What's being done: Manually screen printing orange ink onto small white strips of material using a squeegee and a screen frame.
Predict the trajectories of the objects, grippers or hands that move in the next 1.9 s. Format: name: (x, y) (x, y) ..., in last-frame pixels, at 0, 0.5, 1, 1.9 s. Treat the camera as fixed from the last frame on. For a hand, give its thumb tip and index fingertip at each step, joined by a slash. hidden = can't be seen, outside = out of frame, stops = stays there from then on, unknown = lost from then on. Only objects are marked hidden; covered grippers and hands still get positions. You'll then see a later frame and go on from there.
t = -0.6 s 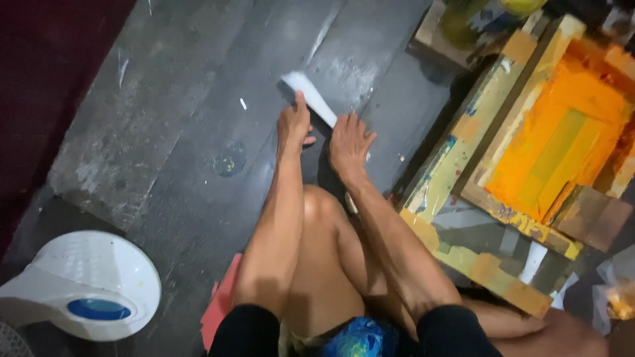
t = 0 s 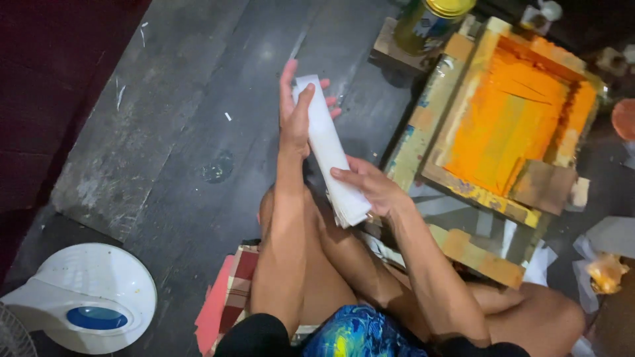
stack of white strips: (330, 151) (362, 201) (369, 197) (386, 185)
left hand: (313, 91)/(292, 62) (338, 113)/(347, 118) (340, 121)/(335, 118) (345, 121)/(346, 108)
right hand: (334, 175)/(326, 167) (360, 182)/(354, 181) (371, 178)/(363, 174) (407, 205)/(405, 199)

